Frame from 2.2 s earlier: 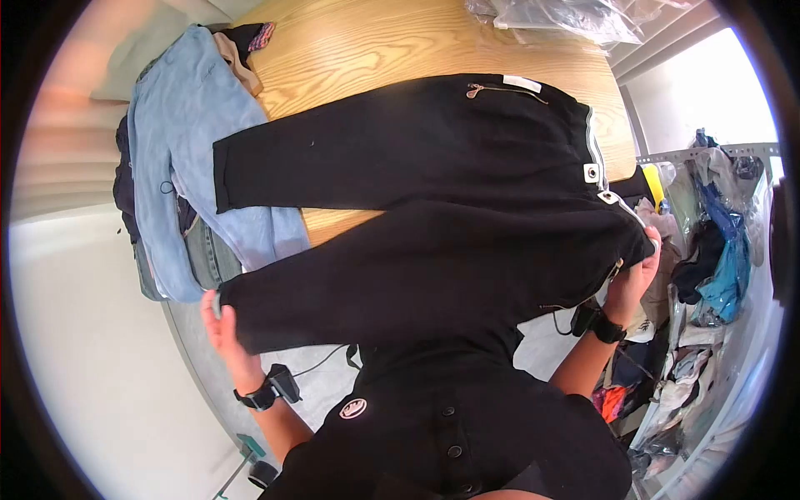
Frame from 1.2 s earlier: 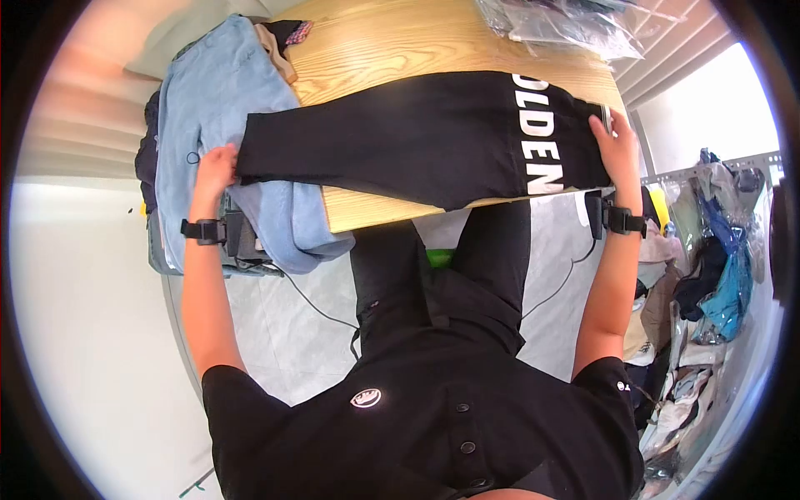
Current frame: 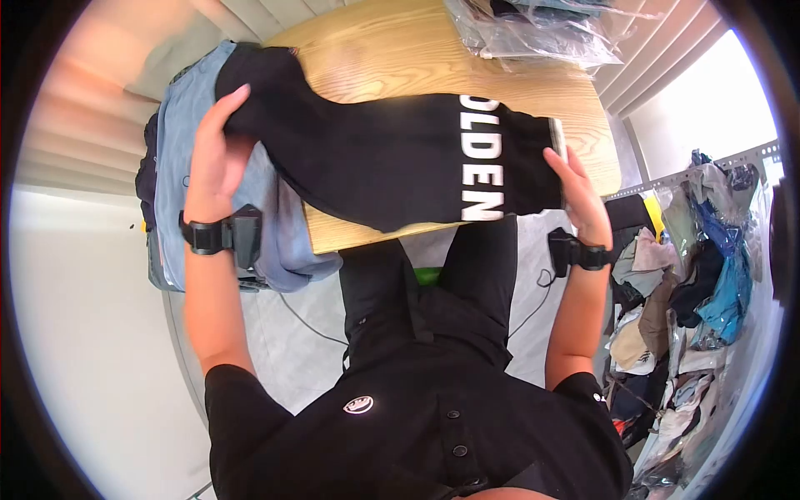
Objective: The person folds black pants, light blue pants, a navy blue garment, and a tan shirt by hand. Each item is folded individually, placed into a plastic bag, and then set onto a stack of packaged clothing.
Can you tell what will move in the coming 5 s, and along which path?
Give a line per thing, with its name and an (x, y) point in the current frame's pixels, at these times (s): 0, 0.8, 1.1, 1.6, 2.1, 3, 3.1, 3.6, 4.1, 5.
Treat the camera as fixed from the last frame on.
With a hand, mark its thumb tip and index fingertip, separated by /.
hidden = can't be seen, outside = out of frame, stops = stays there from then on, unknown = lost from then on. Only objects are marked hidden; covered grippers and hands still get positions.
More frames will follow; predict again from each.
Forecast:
black pants with white lettering: (394, 156) (417, 151) (417, 151) (417, 151) (417, 151) (417, 151) (417, 151) (417, 151) (417, 151) (413, 168)
clear plastic bag: hidden hidden hidden (773, 249) (776, 262) (552, 288) (512, 193) (363, 113) (345, 120) (353, 79)
left hand: (242, 87)/(262, 76) (448, 229)/(465, 186) (443, 226)/(463, 188) (440, 222)/(458, 188) (442, 222)/(459, 187) (399, 233)/(387, 194) (392, 237)/(382, 198) (321, 194)/(329, 183) (307, 178)/(297, 155) (402, 254)/(417, 239)
right hand: (553, 148)/(547, 136) (766, 253)/(777, 244) unknown

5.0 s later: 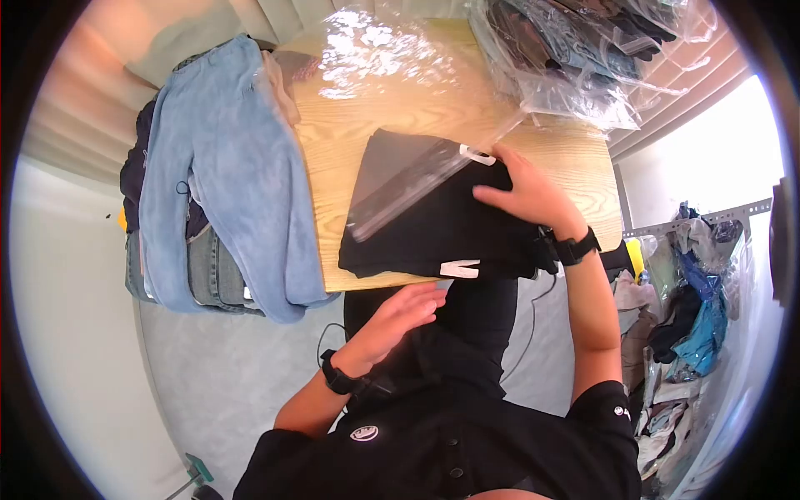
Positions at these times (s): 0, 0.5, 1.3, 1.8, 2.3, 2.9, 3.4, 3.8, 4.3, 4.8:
black pants with white lettering: (438, 210) (465, 277) (459, 314) (436, 271) (418, 252) (381, 187) (371, 145) (372, 138) (372, 138) (377, 144)
clear plastic bag: (394, 106) (394, 106) (346, 156) (359, 148) (356, 161) (358, 157) (358, 150) (354, 153) (367, 151) (379, 154)
left hand: (430, 301)/(440, 284) (453, 315)/(457, 297) (317, 225)/(320, 212) (347, 231)/(346, 220) (394, 296)/(400, 275) (401, 295)/(399, 253) (396, 294)/(397, 245) (408, 283)/(409, 240) (427, 267)/(421, 230) (408, 253)/(412, 241)
right hand: (483, 191)/(499, 147) (531, 287)/(500, 277) (512, 305)/(468, 281) (509, 273)/(477, 250) (485, 245)/(452, 238) (442, 209)/(444, 178) (411, 240)/(426, 187) (466, 283)/(445, 243) (486, 252)/(452, 231) (438, 246)/(412, 238)

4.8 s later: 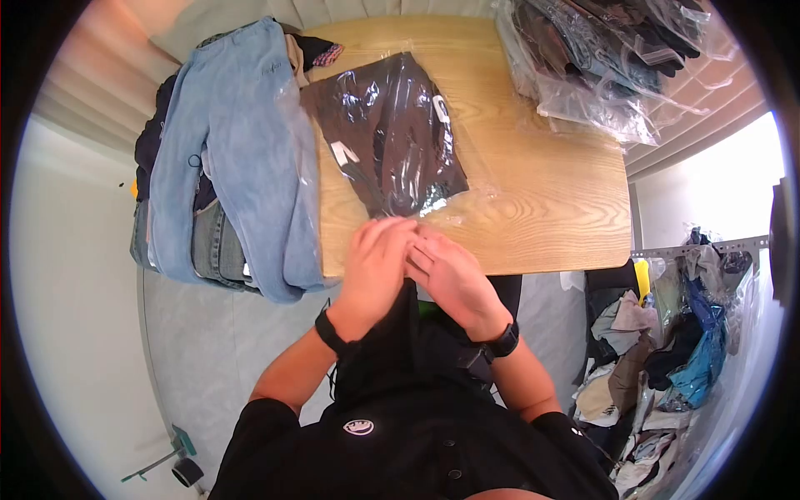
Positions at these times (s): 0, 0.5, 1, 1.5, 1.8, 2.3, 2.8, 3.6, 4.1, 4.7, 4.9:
black pants with white lettering: (390, 135) (489, 218) hidden outside outside outside outside outside outside hidden hidden
clear plastic bag: (390, 144) (486, 232) hidden outside outside outside outside outside outside hidden hidden
light blue fleece pants: (238, 137) (238, 137) (238, 137) (238, 137) (238, 137) (238, 137) (235, 124) (281, 172) (376, 244) (419, 246) (428, 246)
left hand: (408, 245)/(413, 233) (364, 224)/(368, 218) (384, 100)/(397, 100) (382, 103)/(397, 103) (384, 104)/(400, 105) (383, 105)/(398, 107) (305, 132)/(285, 127) (378, 179)/(390, 188) (330, 275)/(328, 258) (214, 248)/(213, 242) (187, 242)/(182, 232)
right hand: (437, 241)/(413, 230) (529, 275)/(553, 222) unknown

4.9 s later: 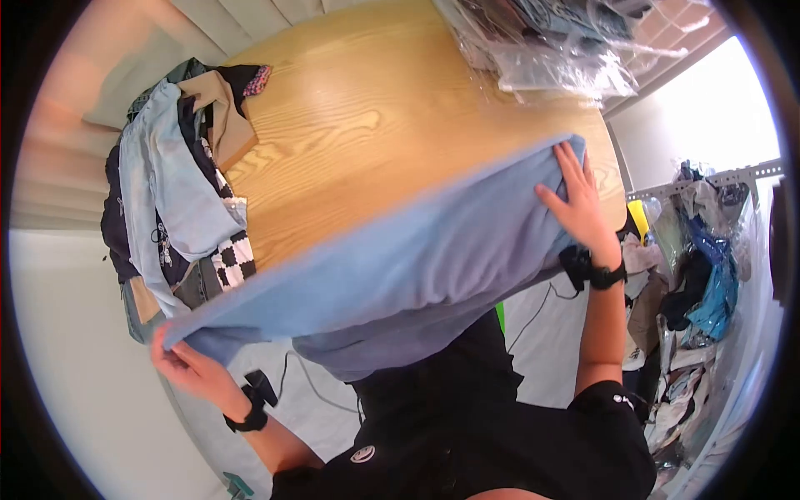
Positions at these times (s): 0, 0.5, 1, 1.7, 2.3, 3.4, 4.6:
light blue fleece pants: (412, 262) (427, 227) (413, 225) (380, 266) (368, 245) (380, 229) (396, 239)
left hand: (176, 331)/(167, 322) (210, 258)/(188, 237) (347, 379)/(345, 367) (245, 377)/(224, 360) (169, 240)/(148, 227) (166, 220)/(160, 231) (158, 248)/(160, 230)
right hand: (545, 190)/(561, 151) (603, 197)/(609, 164) (578, 268)/(575, 246) (658, 280)/(670, 249) (607, 152)/(608, 150) (606, 152)/(609, 148) (630, 222)/(615, 201)

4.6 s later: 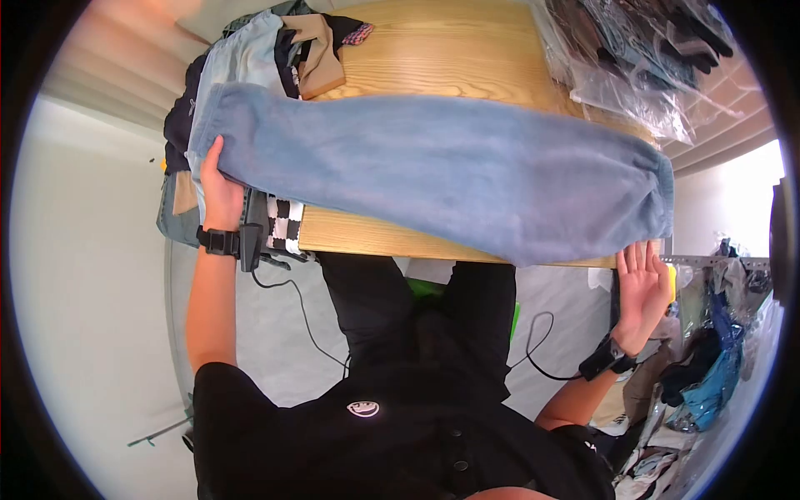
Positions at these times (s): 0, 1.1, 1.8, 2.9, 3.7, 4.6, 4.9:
light blue fleece pants: (450, 175) (545, 192) (468, 172) (448, 166) (453, 154) (455, 162) (436, 155)
clear plastic bag: hidden hidden hidden hidden hidden (684, 344) (551, 135)
left hand: (224, 136)/(231, 125) (417, 227)/(416, 175) (396, 181)/(383, 142) (389, 233)/(385, 203) (394, 204)/(389, 182) (413, 212)/(402, 207) (418, 215)/(393, 216)
right hand: (659, 258)/(650, 236) (702, 225)/(696, 207) (569, 267)/(602, 230) (705, 318)/(721, 310) unknown

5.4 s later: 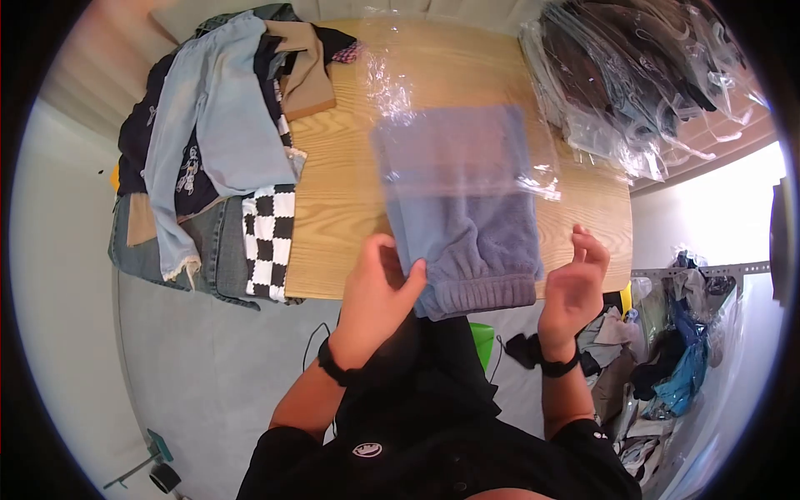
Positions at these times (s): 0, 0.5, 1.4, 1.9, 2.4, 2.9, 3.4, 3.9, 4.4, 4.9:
light blue fleece pants: (460, 210) (466, 269) (525, 291) (489, 300) (492, 290) (513, 268) (507, 222) (484, 135) (465, 161) (456, 130)
clear plastic bag: (450, 112) (450, 112) (450, 112) (458, 118) (465, 126) (481, 145) (476, 134) (466, 153) (455, 175) (451, 158)
left hand: (424, 266)/(404, 239) (417, 297)/(391, 243) (493, 406)/(506, 377) (419, 165)/(438, 148) (442, 162)/(464, 145) (470, 253)/(528, 242) (499, 305)/(548, 295) (514, 351)/(549, 345) (447, 316)/(465, 288) (449, 317)/(453, 265)
right hand: (539, 273)/(546, 259) (541, 298)/(516, 265) (503, 386)/(496, 328) (511, 367)/(508, 314) (514, 362)/(513, 306) (518, 322)/(532, 278) (517, 275)/(528, 240) (488, 192)/(526, 135) (455, 248)/(484, 174) (427, 191)/(452, 132)

